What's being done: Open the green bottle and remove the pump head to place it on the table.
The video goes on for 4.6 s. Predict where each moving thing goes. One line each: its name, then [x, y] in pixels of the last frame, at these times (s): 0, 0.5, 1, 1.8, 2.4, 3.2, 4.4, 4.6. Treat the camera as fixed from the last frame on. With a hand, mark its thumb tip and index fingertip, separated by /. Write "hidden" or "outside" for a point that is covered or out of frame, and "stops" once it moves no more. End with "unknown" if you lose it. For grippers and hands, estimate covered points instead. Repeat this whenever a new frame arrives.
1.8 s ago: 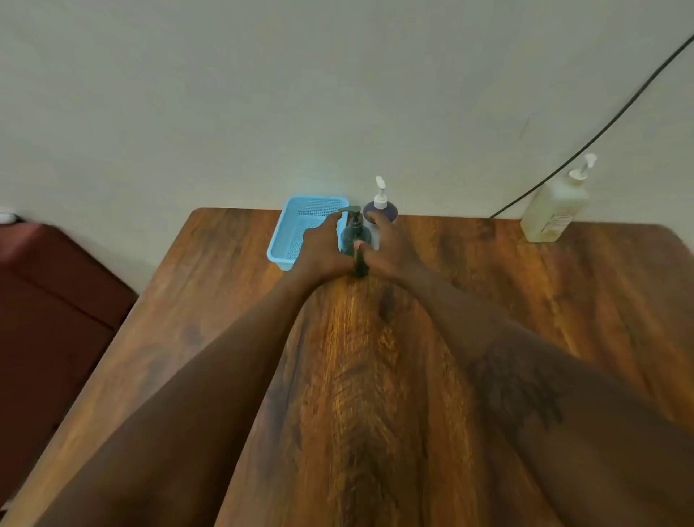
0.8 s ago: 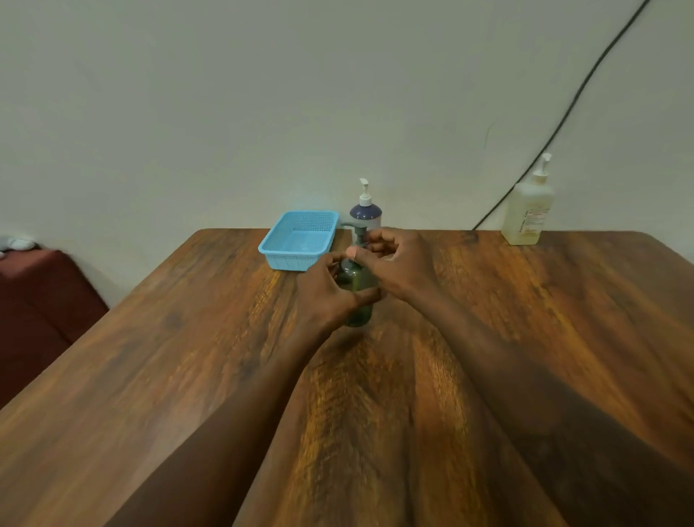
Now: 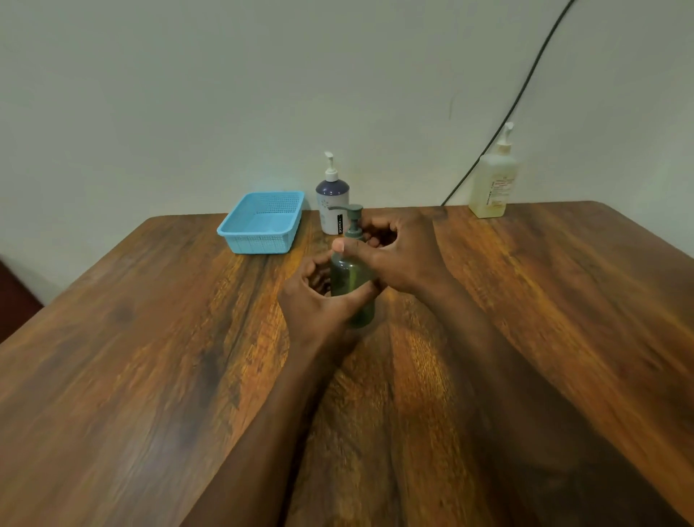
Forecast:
green bottle: [352, 285] [349, 285] [339, 291] [339, 288] [328, 293] [336, 288] [341, 295] [337, 286]
green pump head with yellow tube: [354, 225] [360, 226] [345, 236] [354, 240] [378, 207] [406, 220] [395, 306] [396, 307]
left hand: [379, 280]/[340, 252] [378, 277]/[343, 244] [371, 287]/[328, 251] [368, 290]/[326, 252] [355, 293]/[319, 261] [361, 290]/[324, 257] [372, 313]/[323, 264] [364, 300]/[305, 250]
right hand: [339, 242]/[348, 231] [331, 241]/[344, 233] [324, 252]/[350, 201] [348, 264]/[343, 195] [373, 216]/[385, 193] [405, 225]/[410, 210] [384, 310]/[399, 296] [384, 303]/[402, 288]

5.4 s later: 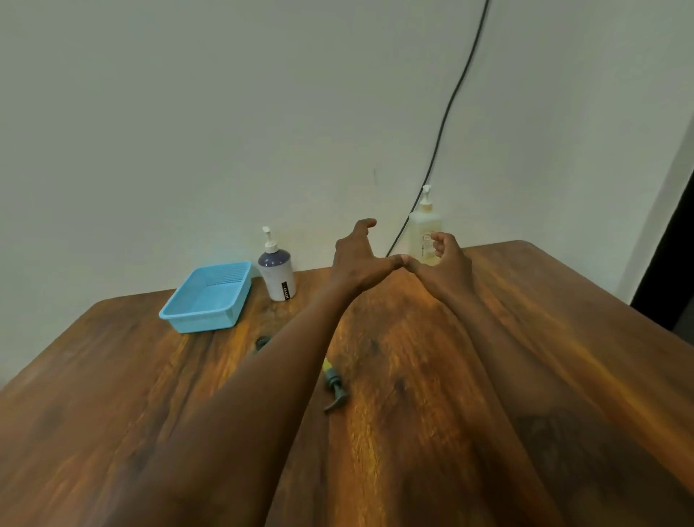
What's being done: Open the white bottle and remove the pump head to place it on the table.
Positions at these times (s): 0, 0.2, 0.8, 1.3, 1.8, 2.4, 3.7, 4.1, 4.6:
white translucent bottle: [425, 234] [425, 234] [425, 237] [419, 261] [351, 302] [325, 347] [323, 367] [321, 367] [326, 370]
white pump head with tube: [426, 200] [426, 200] [425, 201] [422, 212] [345, 227] [318, 257] [312, 275] [309, 277] [315, 276]
left hand: [410, 257]/[374, 221] [426, 243]/[393, 219] [427, 244]/[408, 221] [417, 260]/[398, 232] [364, 289]/[336, 255] [339, 335]/[308, 292] [331, 357]/[307, 315] [331, 358]/[302, 313] [336, 358]/[307, 316]
right hand: [401, 253]/[433, 234] [419, 241]/[448, 224] [416, 248]/[429, 228] [402, 272]/[426, 244] [338, 321]/[352, 275] [300, 278]/[321, 259] [289, 295]/[317, 272] [284, 297]/[312, 270] [292, 289]/[309, 271]

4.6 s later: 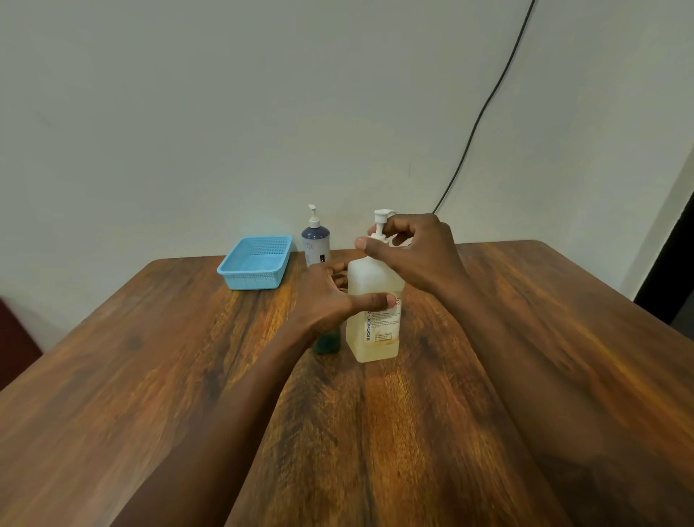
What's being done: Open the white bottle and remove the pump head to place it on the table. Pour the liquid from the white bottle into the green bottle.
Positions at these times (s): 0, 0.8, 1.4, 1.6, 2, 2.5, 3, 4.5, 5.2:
green bottle: [327, 340] [327, 340] [327, 340] [327, 340] [327, 340] [327, 340] [327, 340] [306, 304] [315, 303]
white translucent bottle: [374, 310] [368, 327] [376, 326] [379, 322] [384, 321] [395, 326] [396, 327] [368, 283] [367, 282]
white pump head with tube: [380, 229] [455, 198] [419, 289] [416, 314] [412, 323] [421, 322] stops
left hand: [387, 295]/[364, 265] [382, 319]/[356, 286] [392, 321]/[362, 285] [395, 318]/[362, 280] [395, 321]/[373, 286] [402, 329]/[385, 294] [379, 331]/[359, 295] [333, 317]/[308, 270] [336, 317]/[313, 274]
right hand: [362, 236]/[372, 228] [463, 185]/[464, 189] [413, 292]/[423, 281] [407, 316]/[417, 312] [412, 315]/[415, 314] [417, 290]/[403, 284] [402, 306]/[404, 286] [350, 304]/[373, 258] [353, 300]/[371, 257]

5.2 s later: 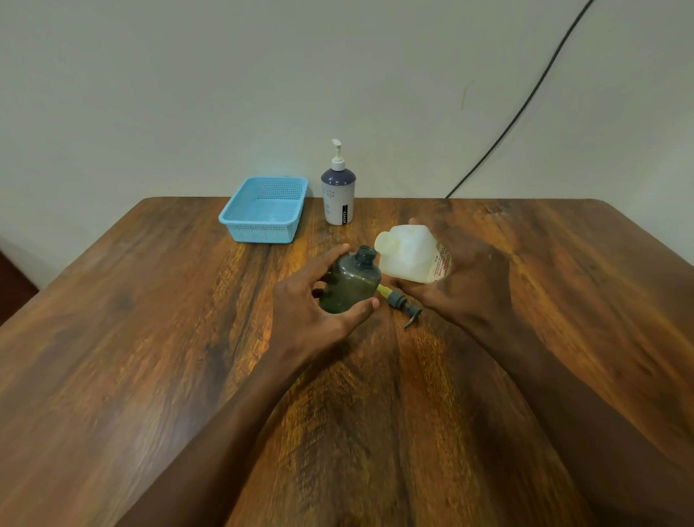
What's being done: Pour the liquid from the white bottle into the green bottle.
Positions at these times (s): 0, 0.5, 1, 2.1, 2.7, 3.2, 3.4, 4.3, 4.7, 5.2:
green bottle: [349, 284] [369, 286] [378, 293] [389, 308] [393, 317] [407, 325] [408, 327] [408, 336] stops
white translucent bottle: [414, 254] [420, 253] [434, 250] [441, 250] [445, 247] [452, 243] stops
left hand: [374, 301]/[344, 240] [383, 305]/[353, 242] [390, 307]/[359, 246] [400, 313]/[369, 247] [405, 317]/[369, 250] [412, 318]/[373, 249] [414, 320]/[375, 251] [417, 320]/[378, 250] [416, 323]/[377, 253] [414, 324]/[376, 255]
right hand: [394, 278]/[421, 221] [401, 275]/[428, 218] [415, 270]/[443, 210] [433, 269]/[452, 206] [439, 265]/[452, 204] [444, 263]/[456, 198] [445, 263]/[457, 198] stops

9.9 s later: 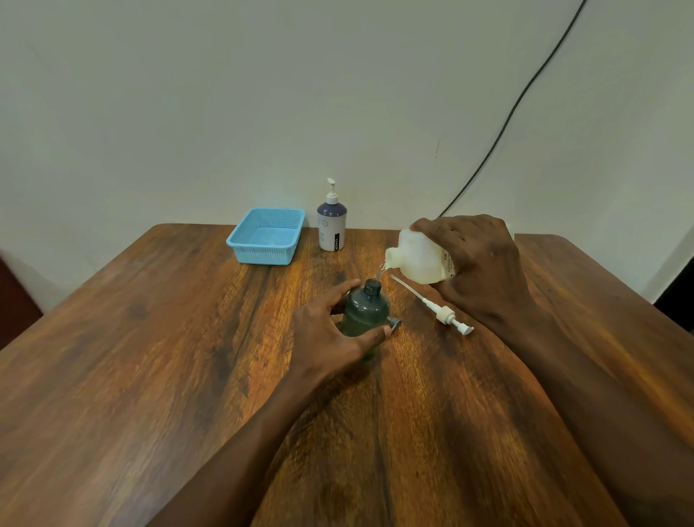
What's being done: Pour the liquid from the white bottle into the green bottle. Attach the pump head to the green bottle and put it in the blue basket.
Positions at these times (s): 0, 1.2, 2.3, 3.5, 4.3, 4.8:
green bottle: [365, 313] [366, 315] [365, 321] [333, 321] [301, 316] [293, 315]
green pump head with yellow tube: [394, 323] [394, 323] [394, 323] [367, 305] [362, 249] [370, 243]
white translucent bottle: [424, 256] [424, 257] [437, 292] [427, 292] stops
left hand: [389, 328]/[358, 274] [390, 328]/[360, 273] [387, 334]/[358, 281] [355, 330]/[324, 282] [324, 321]/[291, 277] [318, 321]/[284, 275]
right hand: [425, 274]/[426, 220] [424, 277]/[423, 222] [411, 294]/[445, 257] [362, 318]/[364, 292] [360, 252]/[361, 242] [367, 237]/[363, 236]

